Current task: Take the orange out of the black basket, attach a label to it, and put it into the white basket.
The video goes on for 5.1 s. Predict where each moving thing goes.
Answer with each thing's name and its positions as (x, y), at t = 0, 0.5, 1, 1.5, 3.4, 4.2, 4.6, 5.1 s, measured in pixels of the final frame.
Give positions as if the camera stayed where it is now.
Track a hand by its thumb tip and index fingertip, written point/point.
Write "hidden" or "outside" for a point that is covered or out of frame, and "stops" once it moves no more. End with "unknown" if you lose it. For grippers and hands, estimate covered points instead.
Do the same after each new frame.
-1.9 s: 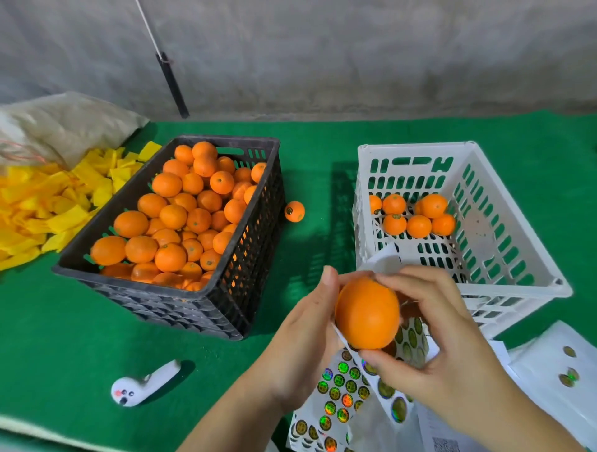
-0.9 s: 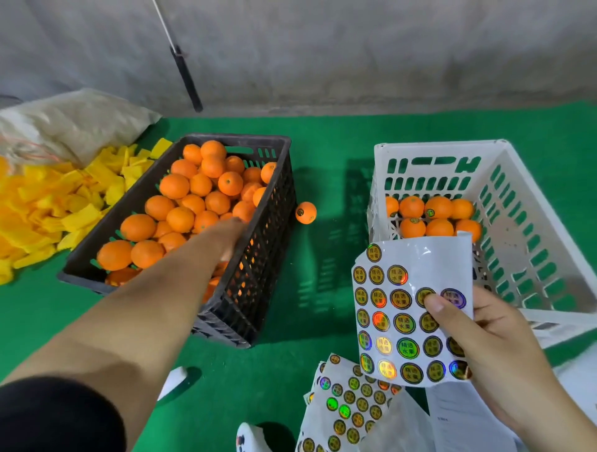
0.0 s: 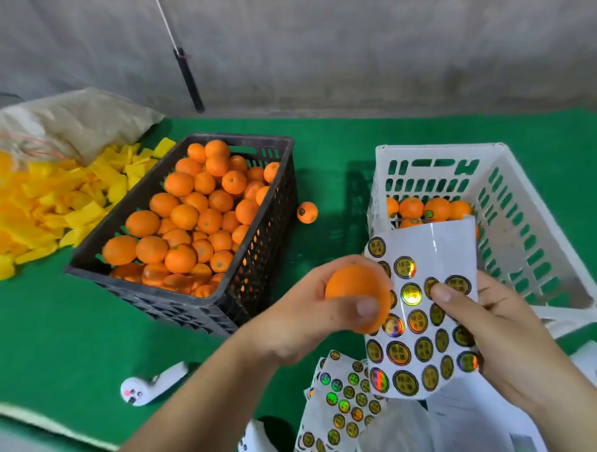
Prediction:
sticker sheet: (422, 308) (420, 343) (438, 363) (408, 358) (381, 297) (389, 337) (397, 406) (403, 396)
orange: (358, 296) (393, 356) (397, 373) (378, 330) hidden hidden hidden hidden
orange: hidden hidden hidden hidden hidden (320, 326) (351, 351) (363, 354)
left hand: (391, 303)/(395, 284) (414, 391)/(384, 305) (391, 349)/(384, 345) (422, 357)/(391, 294) (249, 219)/(239, 218) (352, 356)/(339, 304) (380, 398)/(347, 308) (399, 410)/(363, 315)
right hand: (431, 297)/(422, 269) (409, 321)/(407, 294) (448, 321)/(431, 326) (400, 403)/(395, 314) (411, 302)/(397, 277) (425, 325)/(428, 279) (395, 353)/(393, 329) (444, 342)/(429, 332)

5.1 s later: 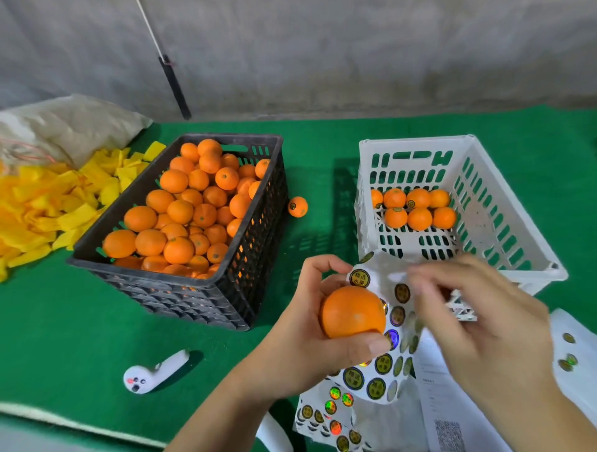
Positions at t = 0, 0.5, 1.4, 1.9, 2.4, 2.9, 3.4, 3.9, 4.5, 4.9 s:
sticker sheet: (384, 331) (390, 321) (372, 278) (379, 267) (375, 268) (381, 291) (363, 276) (335, 367) (320, 312) (333, 318)
orange: (353, 314) (364, 301) (425, 243) stops
orange: hidden hidden hidden hidden (234, 225) (305, 298) (326, 321) (327, 351) (321, 325) (385, 266)
left hand: (382, 341)/(350, 270) (339, 259)/(369, 257) (237, 198)/(248, 192) unknown
right hand: (415, 281)/(404, 277) (365, 331)/(373, 269) (401, 249)/(389, 245) (418, 240)/(403, 236) (414, 246)/(396, 241) (416, 274)/(400, 260) (407, 278)/(446, 229) (353, 304)/(346, 309) (268, 378)/(283, 307) (317, 288)/(349, 230)

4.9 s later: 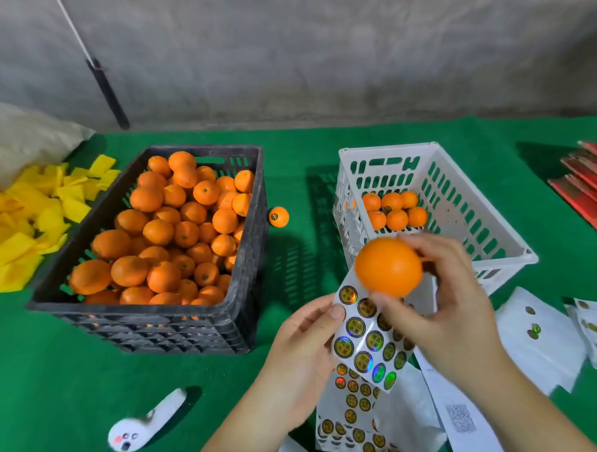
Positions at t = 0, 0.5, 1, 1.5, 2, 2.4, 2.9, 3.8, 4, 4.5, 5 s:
sticker sheet: (375, 326) (329, 286) (332, 271) (330, 271) (330, 286) (333, 340) (341, 362) (345, 376) (346, 383) (341, 387) (358, 398)
orange: (388, 267) (401, 187) stops
orange: hidden hidden hidden (224, 216) (275, 291) (300, 325) (308, 337) (324, 341) (326, 347) (315, 347) (340, 347)
left hand: (346, 312)/(357, 301) (277, 245)/(288, 250) (220, 234)/(235, 211) (234, 234)/(215, 205) (285, 295)/(278, 272) (323, 334)/(301, 288) (332, 343)/(313, 297) (348, 351)/(330, 302) (350, 356)/(332, 307) (335, 357)/(330, 304) (372, 384)/(343, 317)
right hand: (374, 299)/(397, 238) (364, 281)/(350, 264) (365, 264)/(354, 251) (364, 262)/(355, 248) (355, 278)/(350, 250) (343, 294)/(345, 299) (365, 312)/(359, 309) (390, 308)/(375, 316) (383, 321)/(373, 316) (392, 316)/(373, 324) (367, 342)/(344, 317)

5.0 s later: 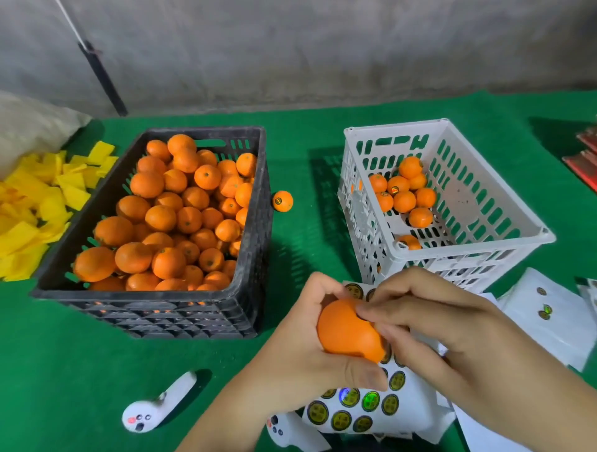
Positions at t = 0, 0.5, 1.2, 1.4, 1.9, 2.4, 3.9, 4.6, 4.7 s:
sticker sheet: (373, 382) (392, 358) (342, 274) (339, 269) (345, 272) (364, 298) (371, 317) (368, 355) (373, 357)
orange: (352, 331) (415, 244) (404, 234) (401, 231) (395, 225) stops
orange: hidden hidden hidden hidden (217, 238) (310, 293) (363, 337) (352, 319) (356, 318)
left hand: (389, 369)/(355, 300) (351, 280)/(360, 270) (239, 219)/(248, 210) (215, 263)/(227, 250) (224, 251)/(216, 223) (329, 304)/(325, 272) (390, 375)/(357, 270) (383, 342)/(364, 282) (379, 331)/(371, 281)
right hand: (382, 325)/(357, 300) (418, 274)/(427, 204) (389, 275)/(371, 264) (385, 266)/(371, 256) (391, 269)/(377, 256) (397, 279)/(384, 261) (387, 304)/(393, 320) (379, 360)/(364, 299) (362, 362)/(361, 292)

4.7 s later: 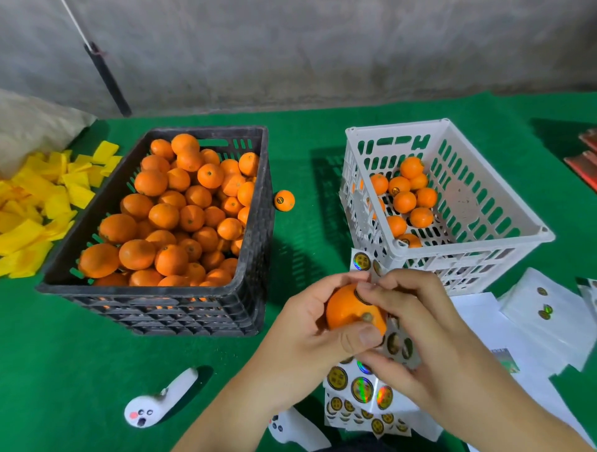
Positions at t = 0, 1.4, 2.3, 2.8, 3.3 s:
sticker sheet: (371, 349) (349, 255) (347, 306) (364, 362) (359, 367)
orange: hidden hidden (283, 292) (304, 337) (315, 328)
left hand: (377, 324)/(370, 277) (229, 231)/(241, 215) (304, 309)/(302, 276) (337, 358)/(320, 297) (344, 355)/(327, 295)
right hand: (361, 354)/(360, 287) (392, 249)/(377, 241) (383, 278)/(377, 251) (364, 303)/(355, 293) (354, 302)/(344, 290)

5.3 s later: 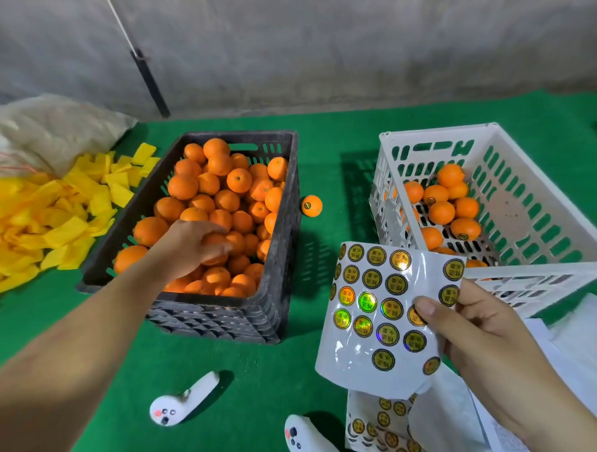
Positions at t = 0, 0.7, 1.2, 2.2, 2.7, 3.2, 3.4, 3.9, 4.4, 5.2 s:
sticker sheet: (390, 315) (417, 344) (394, 314) (358, 306) (367, 293) (360, 257) (396, 286) (369, 268) (377, 294) (404, 290)
orange: (214, 249) (320, 360) (348, 364) (351, 351) (344, 335) (454, 249) (458, 247) (468, 240) stops
left hand: (233, 245)/(227, 235) (341, 324)/(359, 314) (380, 343)/(384, 322) (355, 313)/(361, 310) (331, 302)/(362, 299) (311, 285)/(324, 258) (308, 276)/(328, 251) (260, 235)/(264, 250) (246, 279)/(247, 260) (275, 242)/(273, 235)
right hand: (433, 304)/(409, 273) (464, 321)/(442, 284) (397, 362)/(383, 310) (383, 365)/(372, 347) (349, 381)/(353, 317) (431, 278)/(462, 219) (445, 268)/(452, 216) (409, 297)/(388, 295) (398, 308)/(377, 299) (426, 334)/(399, 316)

